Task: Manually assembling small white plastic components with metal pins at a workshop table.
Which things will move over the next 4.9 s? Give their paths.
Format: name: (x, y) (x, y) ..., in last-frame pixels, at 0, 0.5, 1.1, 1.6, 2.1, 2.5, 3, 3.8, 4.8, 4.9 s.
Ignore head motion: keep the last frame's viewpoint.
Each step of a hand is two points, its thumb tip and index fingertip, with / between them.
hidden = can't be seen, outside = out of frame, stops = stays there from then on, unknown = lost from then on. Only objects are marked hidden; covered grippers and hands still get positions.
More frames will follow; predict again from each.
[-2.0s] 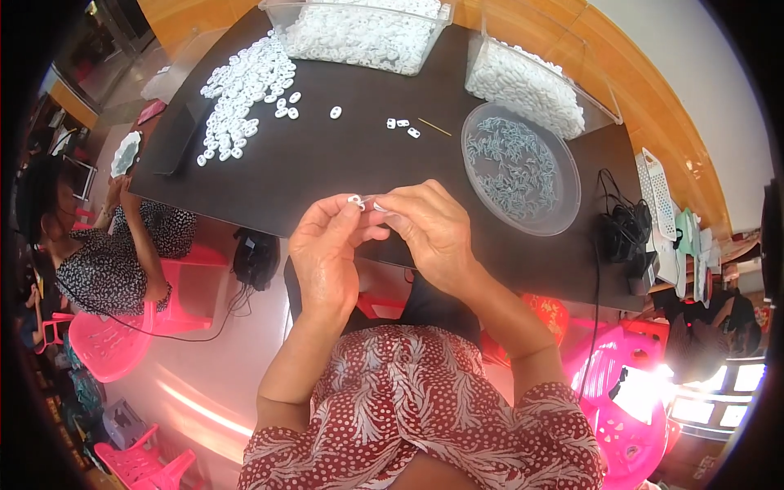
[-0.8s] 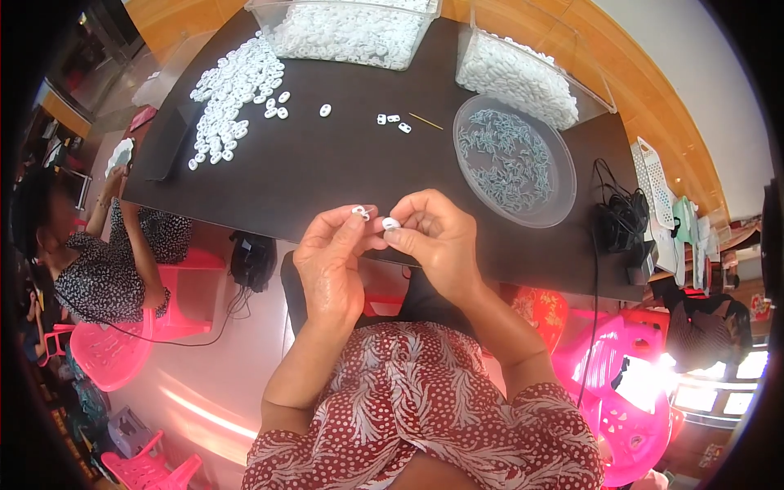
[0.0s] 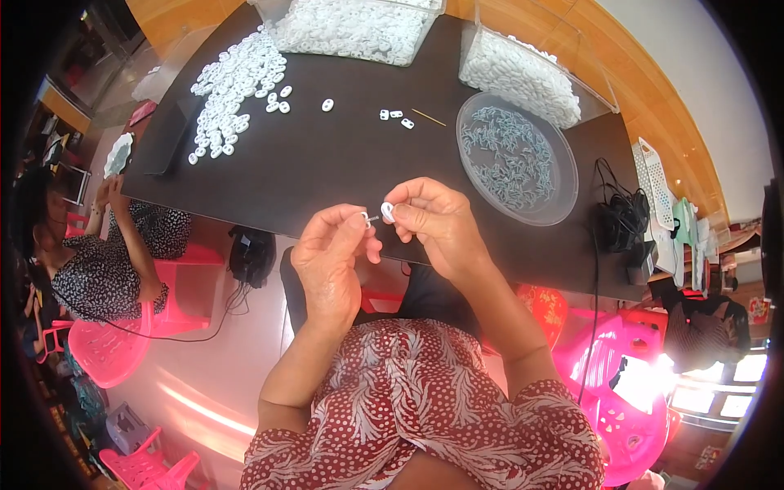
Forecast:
white plastic insert with metal spring: (365, 218) (371, 222) (367, 223) (371, 223) (373, 224) (377, 226) (378, 231) (378, 235) (378, 242) (376, 243)
white oval plastic shell: (387, 212) (383, 209) (381, 211) (377, 216) (377, 218) (379, 219) (377, 222) (377, 223) (373, 231) (372, 233)
left hand: (355, 216)/(357, 212) (365, 221)/(363, 217) (363, 223)/(360, 219) (366, 225)/(364, 220) (368, 226)/(367, 220) (373, 228)/(370, 215) (368, 228)/(367, 212) (367, 232)/(366, 207) (363, 244)/(362, 224) (362, 245)/(361, 223)
right hand: (397, 207)/(393, 199) (394, 204)/(390, 198) (391, 208)/(388, 201) (388, 216)/(386, 206) (391, 217)/(385, 208) (394, 217)/(389, 209) (385, 240)/(380, 211) (382, 242)/(384, 207) (378, 250)/(382, 217) (377, 251)/(381, 218)

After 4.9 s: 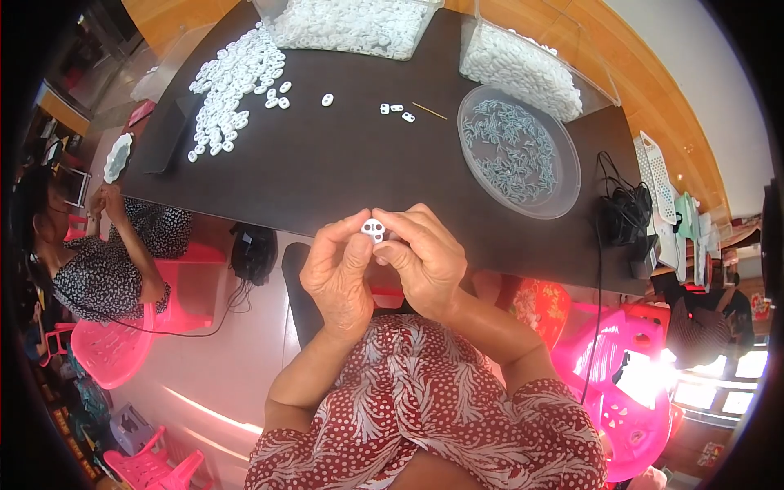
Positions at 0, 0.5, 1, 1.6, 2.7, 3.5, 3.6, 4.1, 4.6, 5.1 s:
white plastic insert with metal spring: (377, 238) (377, 243) (375, 247) (374, 250) (373, 250) (380, 250) (380, 250) (375, 247) (370, 247) (371, 252)
left hand: (363, 240)/(362, 218) (363, 244)/(360, 223) (360, 249)/(357, 227) (364, 254)/(361, 225) (363, 254)/(359, 227) (371, 247)/(363, 225) (371, 247)/(362, 225) (366, 243)/(356, 223) (359, 245)/(354, 225) (354, 253)/(353, 227)
right hand: (378, 246)/(383, 213) (376, 248)/(382, 217) (374, 252)/(380, 219) (377, 256)/(381, 222) (374, 256)/(380, 223) (389, 236)/(388, 221) (388, 235)/(388, 220) (383, 235)/(384, 222) (375, 251)/(375, 227) (372, 259)/(377, 227)

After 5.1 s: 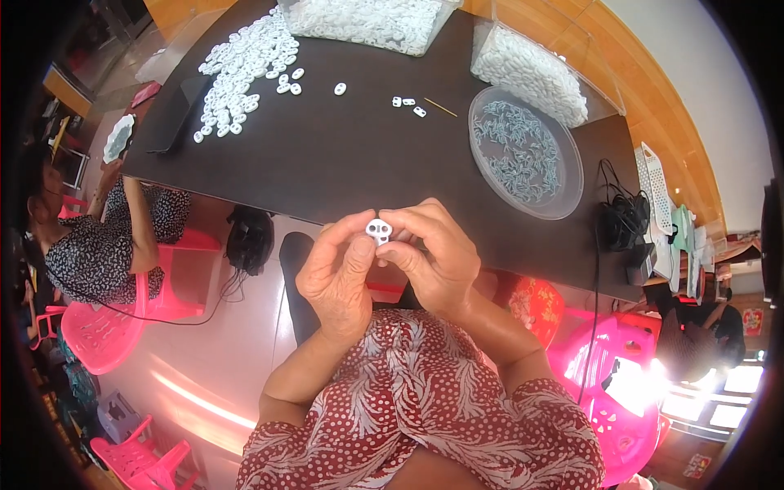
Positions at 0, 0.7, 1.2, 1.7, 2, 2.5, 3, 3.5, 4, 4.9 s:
white oval plastic shell: (379, 229) (378, 233) (378, 239) (375, 241) (424, 214) hidden hidden hidden hidden hidden
white plastic insert: (419, 111) (419, 111) (419, 111) (419, 111) (419, 111) (419, 111) (414, 133) (408, 159) (401, 190) (407, 199)
left hand: (365, 240)/(364, 214) (366, 245)/(366, 221) (362, 251)/(364, 225) (360, 247)/(364, 229) (387, 233)/(386, 200) (389, 129)/(395, 120) (409, 126)/(411, 123) (415, 175)/(414, 168) (398, 183)/(394, 181) (400, 198)/(404, 198)
right hand: (381, 248)/(389, 215) (375, 251)/(390, 217) (374, 255)/(389, 224) (370, 253)/(383, 225) (430, 216)/(443, 195) (583, 51)/(584, 46) (555, 111)/(556, 106) (495, 145)/(498, 144) (494, 141)/(498, 138) (422, 206)/(424, 193)

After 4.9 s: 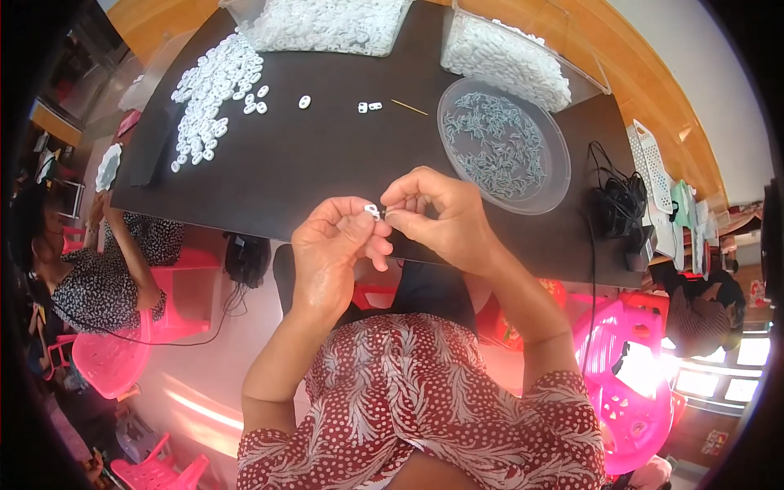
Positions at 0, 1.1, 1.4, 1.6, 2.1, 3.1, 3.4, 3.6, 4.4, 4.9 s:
white plastic insert: (372, 211) (364, 224) (357, 221) (351, 216) (351, 216) (301, 199) (287, 194) (305, 186) (318, 202) (322, 213)
small metal spring: (383, 214) (376, 226) (367, 222) (361, 219) hidden hidden (301, 193) (319, 187) (330, 202) (333, 210)
white oval plastic shell: (304, 102) (304, 102) (304, 102) (304, 102) (304, 102) (321, 147) (327, 163) (337, 194) (353, 202) (349, 205)
left hand: (366, 210)/(371, 209) (362, 227)/(366, 218) (354, 225)/(360, 217) (347, 221)/(354, 211) (352, 221)/(354, 208) unknown
right hand: (390, 216)/(391, 203) (375, 227)/(376, 211) (369, 221)/(368, 210) (371, 220)/(369, 207) (370, 213)/(370, 210) (318, 108)/(319, 104) (339, 154)/(334, 157) (348, 186)/(341, 188) (357, 201)/(351, 193) (358, 201)/(348, 192)

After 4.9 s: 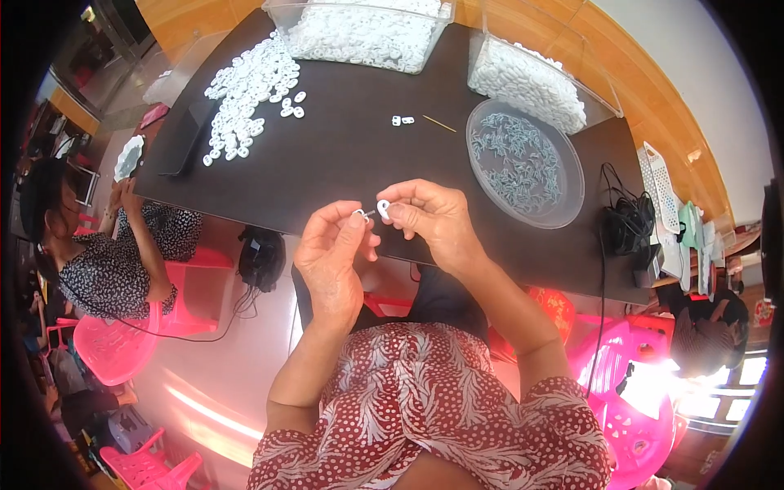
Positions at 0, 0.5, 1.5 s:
left hand: (355, 216)/(354, 206) (362, 221)/(359, 217) (369, 223)/(362, 219)

